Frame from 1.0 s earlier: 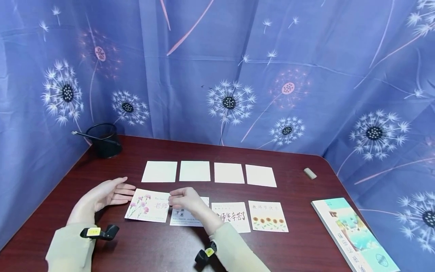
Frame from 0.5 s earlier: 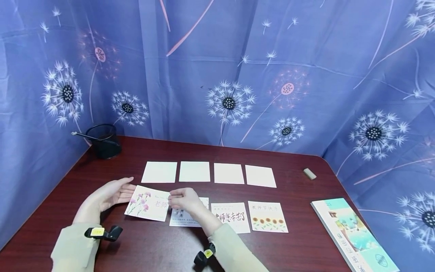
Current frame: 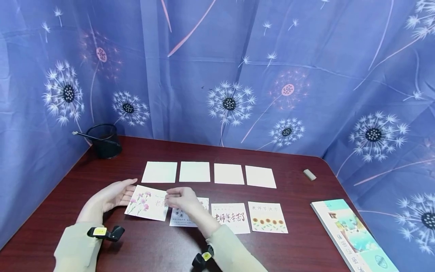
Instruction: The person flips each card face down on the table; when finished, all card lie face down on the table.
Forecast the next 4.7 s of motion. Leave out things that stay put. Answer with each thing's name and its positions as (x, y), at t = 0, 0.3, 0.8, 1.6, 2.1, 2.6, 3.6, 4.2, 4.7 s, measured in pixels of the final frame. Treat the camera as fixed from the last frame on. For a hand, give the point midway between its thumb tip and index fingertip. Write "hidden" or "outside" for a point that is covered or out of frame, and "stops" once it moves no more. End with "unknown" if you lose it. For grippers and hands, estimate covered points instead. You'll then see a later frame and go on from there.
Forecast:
card with pink carnations: (148, 203) (147, 202) (149, 196) (158, 184) (154, 184) (152, 194) (154, 198) stops
left hand: (141, 187) (142, 186) (143, 180) (149, 168) (149, 169) (144, 177) (144, 179) (142, 179) (162, 181)
right hand: (167, 198) (150, 198) (149, 190) (158, 175) (170, 180) (170, 190) (175, 191) (179, 191) (198, 190)

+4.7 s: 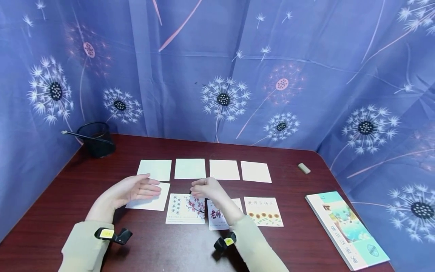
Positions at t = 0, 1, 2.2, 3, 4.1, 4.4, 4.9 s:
card with plum blossoms: (186, 209) (186, 209) (186, 209) (187, 203) (188, 203) (188, 199) (191, 187)
left hand: (156, 179) (168, 185) (165, 182) (165, 180) (174, 186) (173, 182) (179, 167)
right hand: (194, 187) (203, 194) (207, 190) (207, 192) (186, 194) (184, 191) (189, 175)

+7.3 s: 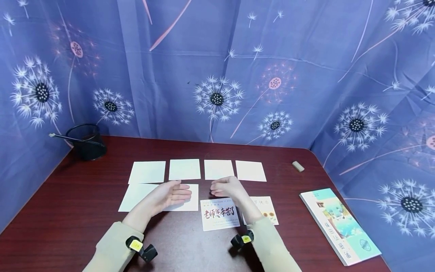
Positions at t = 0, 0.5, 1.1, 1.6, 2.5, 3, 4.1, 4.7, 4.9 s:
card with red calligraphy: (220, 214) (220, 214) (220, 212) (221, 210) (220, 207) (219, 194) (220, 179) (223, 189) (221, 191)
left hand: (187, 184) (199, 192) (198, 191) (202, 192) (206, 194) (208, 181) (214, 168) (208, 175) (209, 179)
right hand: (214, 186) (234, 192) (236, 195) (236, 196) (219, 196) (220, 181) (236, 172) (238, 181) (237, 183)

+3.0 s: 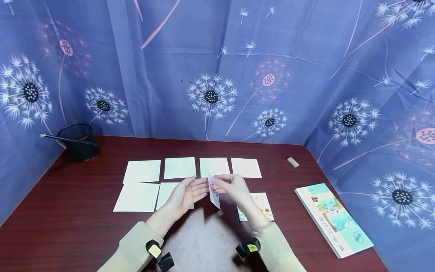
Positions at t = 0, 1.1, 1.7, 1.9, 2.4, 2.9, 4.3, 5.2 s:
card with red calligraphy: (214, 192) (215, 177) (218, 187) (217, 189) (216, 192) stops
left hand: (203, 179) (209, 166) (203, 173) (204, 177) (204, 179) (204, 180) (231, 187) (233, 189)
right hand: (215, 179) (231, 169) (234, 178) (233, 181) (232, 184) (235, 185) (264, 191) (265, 192)

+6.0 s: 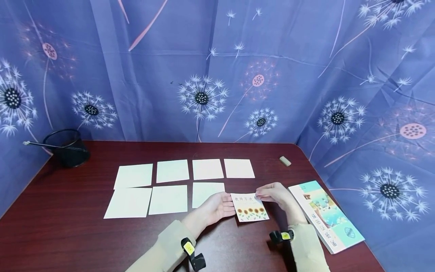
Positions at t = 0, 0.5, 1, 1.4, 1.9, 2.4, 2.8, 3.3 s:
card with sunflowers: (249, 207) (248, 205) (247, 202) (247, 197) (248, 183) (248, 180) (246, 179) (247, 187)
left hand: (234, 198) (233, 196) (232, 194) (234, 185) (240, 171) (241, 170) (241, 169) (225, 177)
right hand: (259, 192) (251, 190) (241, 192) (243, 185) (247, 172) (253, 171) (259, 170) (260, 178)

